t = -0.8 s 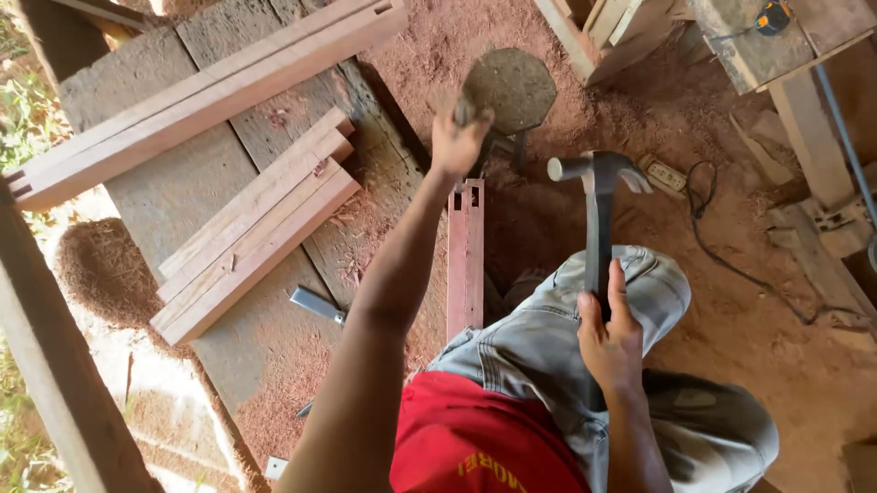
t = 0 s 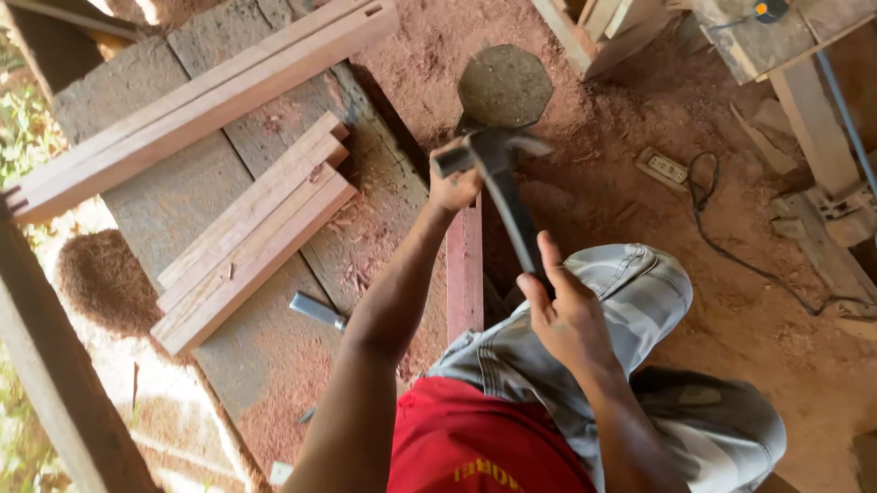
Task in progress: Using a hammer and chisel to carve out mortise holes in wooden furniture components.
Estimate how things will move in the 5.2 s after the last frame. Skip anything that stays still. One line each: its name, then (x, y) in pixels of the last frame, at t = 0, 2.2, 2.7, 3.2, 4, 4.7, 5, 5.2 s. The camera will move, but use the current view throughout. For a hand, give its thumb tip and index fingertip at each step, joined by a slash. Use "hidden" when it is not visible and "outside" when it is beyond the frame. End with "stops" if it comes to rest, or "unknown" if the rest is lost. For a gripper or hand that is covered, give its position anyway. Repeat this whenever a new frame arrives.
claw hammer with black handle: (513, 212) hidden hidden hidden (618, 176) (549, 170) (509, 204) (576, 200)
wood-handled chisel: hidden (379, 168) (388, 158) (443, 157) (449, 153) (459, 179) (462, 190) (465, 196)
left hand: (492, 154)/(490, 145) (377, 177)/(384, 160) (391, 162)/(401, 157) (470, 143)/(450, 155) (477, 138)/(458, 153) (484, 154)/(470, 157) (480, 166)/(474, 140) (487, 188)/(472, 181)

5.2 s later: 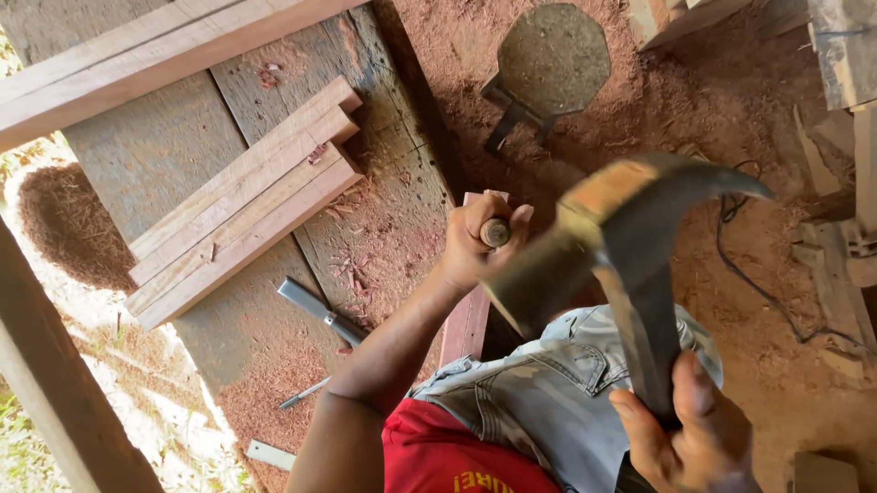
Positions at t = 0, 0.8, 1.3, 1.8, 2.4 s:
claw hammer with black handle: (644, 308) (616, 301) (592, 319) (539, 294) (649, 345)
wood-handled chisel: (495, 234) (486, 230) (485, 233) (476, 213) (460, 180)
left hand: (523, 229)/(507, 218) (513, 218)/(502, 218) (504, 224)/(504, 214) (514, 218)/(512, 211) (498, 167)/(479, 171)
right hand: (605, 380)/(634, 337) (596, 386)/(635, 344) (582, 378)/(610, 346) (556, 363)/(572, 309) (620, 406)/(664, 371)

